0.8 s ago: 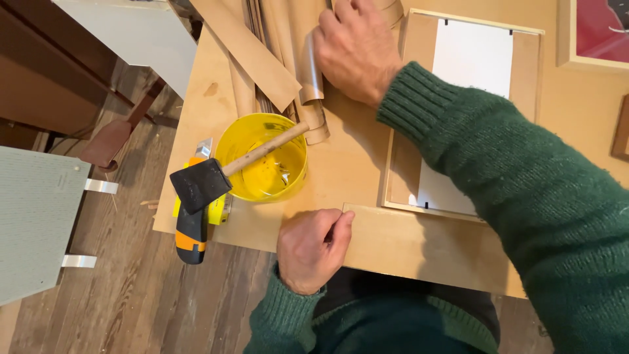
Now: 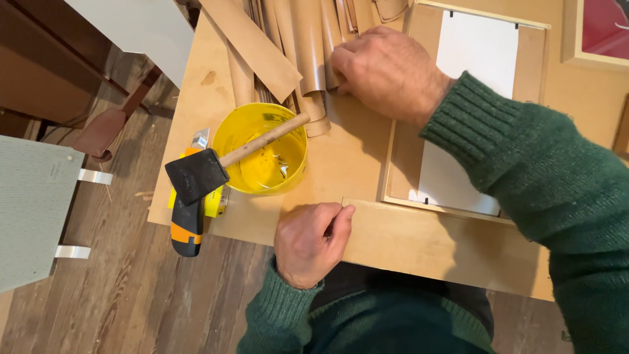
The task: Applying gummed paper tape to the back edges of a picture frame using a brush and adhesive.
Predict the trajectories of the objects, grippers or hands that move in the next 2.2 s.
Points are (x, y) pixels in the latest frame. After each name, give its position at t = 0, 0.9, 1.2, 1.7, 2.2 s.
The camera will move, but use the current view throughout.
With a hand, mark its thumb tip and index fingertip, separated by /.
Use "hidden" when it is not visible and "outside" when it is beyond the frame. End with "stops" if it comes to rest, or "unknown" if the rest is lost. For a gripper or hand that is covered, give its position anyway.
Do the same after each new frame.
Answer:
brown gummed paper tape strip: (334, 34) (380, 103) (457, 185) (472, 307) (474, 349)
left hand: (350, 209)/(340, 214) (345, 208)/(337, 214) (339, 219)/(329, 212) (384, 299)/(392, 293) (388, 320)/(395, 314)
right hand: (343, 82)/(352, 70) (431, 133)/(438, 129) (562, 205)/(568, 208) (534, 313)/(551, 297) (494, 339)/(516, 310)

